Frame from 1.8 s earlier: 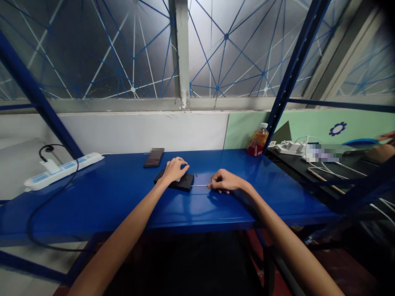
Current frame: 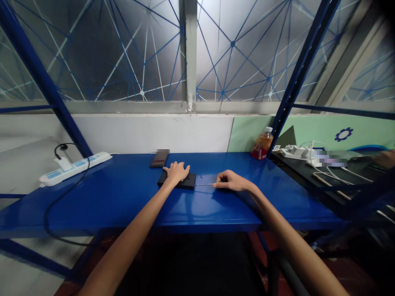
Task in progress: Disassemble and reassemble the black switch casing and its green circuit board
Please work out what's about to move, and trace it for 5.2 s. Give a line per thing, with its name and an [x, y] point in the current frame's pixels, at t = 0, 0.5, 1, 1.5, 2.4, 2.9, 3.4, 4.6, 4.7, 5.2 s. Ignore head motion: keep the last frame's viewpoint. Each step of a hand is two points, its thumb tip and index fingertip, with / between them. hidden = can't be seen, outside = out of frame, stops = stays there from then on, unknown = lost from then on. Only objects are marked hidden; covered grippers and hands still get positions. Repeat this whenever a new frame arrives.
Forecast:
left hand: [189, 166]/[184, 165] [189, 164]/[183, 165] [188, 164]/[183, 166] [188, 165]/[184, 166] [188, 165]/[184, 166] [188, 165]/[184, 166] [189, 165]/[184, 166] [191, 164]/[191, 165] [191, 165]/[191, 166] [192, 167]/[192, 169]

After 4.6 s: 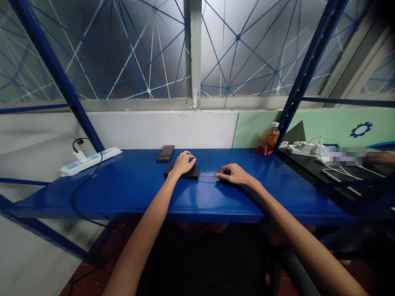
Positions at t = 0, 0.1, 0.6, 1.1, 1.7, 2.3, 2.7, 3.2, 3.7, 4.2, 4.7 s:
green and black screwdriver: [218, 174] [218, 175] [217, 174] [217, 175] [215, 176] [218, 175] [219, 173] [219, 172] [220, 172] [220, 169] [223, 167]
left hand: [195, 158]/[195, 159] [195, 159]/[195, 160] [196, 161]/[196, 163] [195, 161]/[195, 162] [195, 160]/[194, 163] [197, 160]/[196, 162] [201, 160]/[202, 160] [200, 163]/[202, 163] [201, 165]/[203, 164] [203, 168]/[203, 168] [205, 165]/[205, 165]
right hand: [216, 174]/[224, 179] [216, 175]/[225, 178] [215, 175]/[223, 178] [214, 179]/[221, 176] [213, 180]/[218, 176] [217, 178]/[221, 175] [216, 176]/[222, 175] [216, 176]/[222, 173] [217, 175]/[223, 176] [219, 171]/[223, 173] [222, 167]/[226, 170]

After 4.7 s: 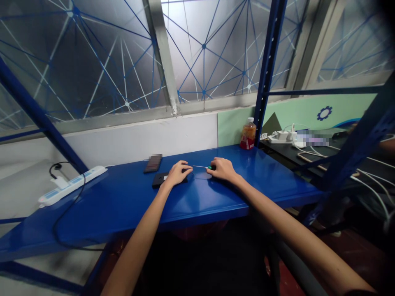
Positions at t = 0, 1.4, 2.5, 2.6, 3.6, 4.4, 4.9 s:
green and black screwdriver: [209, 168] [209, 167] [207, 169] [207, 169] [208, 177] stops
black switch casing with green circuit board: [171, 179] [166, 169] [179, 178] stops
left hand: [192, 169]/[192, 169] [164, 157]/[166, 159] [188, 173]/[185, 167] [189, 174]/[186, 167] [176, 164]/[175, 163] [175, 168]/[179, 164] [173, 168]/[177, 165]
right hand: [207, 169]/[213, 170] [209, 168]/[215, 169] [207, 168]/[214, 167] [207, 168]/[214, 167] [173, 193]/[177, 170] [177, 192]/[176, 174] [181, 197]/[179, 171]

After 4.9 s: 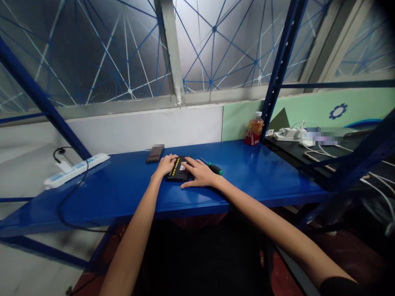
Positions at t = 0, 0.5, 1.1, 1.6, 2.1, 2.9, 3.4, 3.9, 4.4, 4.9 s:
black switch casing with green circuit board: [180, 169] [180, 169] [179, 169] [190, 166] [189, 153] [186, 154] [182, 150] [188, 154] [193, 171] [191, 184]
black metal switch cover: hidden hidden hidden [179, 171] [183, 170] [178, 154] stops
left hand: [174, 159]/[179, 157] [175, 159]/[180, 157] [175, 159]/[180, 157] [177, 159]/[181, 157] [181, 160]/[182, 158] [192, 155]/[189, 152] [178, 146]/[175, 147] [169, 142]/[172, 149] [180, 151]/[180, 158] [183, 154]/[182, 161]
right hand: [182, 188]/[181, 163] [187, 183]/[184, 154] [185, 183]/[182, 161] [191, 176]/[190, 161] [193, 158]/[193, 151] [192, 149]/[194, 152] [188, 163]/[192, 143] [194, 167]/[196, 150] [202, 182]/[200, 166] [201, 195]/[197, 176]

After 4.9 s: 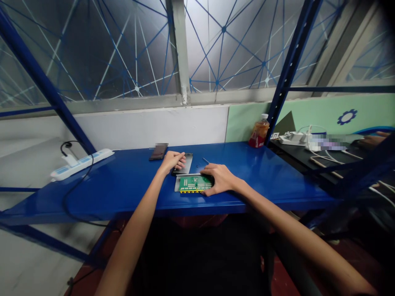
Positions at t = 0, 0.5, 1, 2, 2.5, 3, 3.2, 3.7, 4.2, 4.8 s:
green and black screwdriver: [207, 161] [207, 161] [214, 166] [208, 144] [207, 146] stops
black switch casing with green circuit board: [194, 183] [193, 175] stops
left hand: [187, 153]/[185, 160] [188, 153]/[188, 155] [195, 172]/[198, 168] [195, 167]/[197, 167] [195, 167]/[197, 167] [198, 166]/[199, 166] [205, 165]/[206, 164] stops
right hand: [204, 194]/[200, 175] [200, 184]/[200, 166] [215, 170]/[220, 166] [205, 139]/[211, 146] [203, 142]/[208, 146] [203, 144]/[207, 147] [203, 146]/[205, 146] [200, 147]/[207, 150] [198, 149]/[206, 150] [198, 150]/[205, 152]

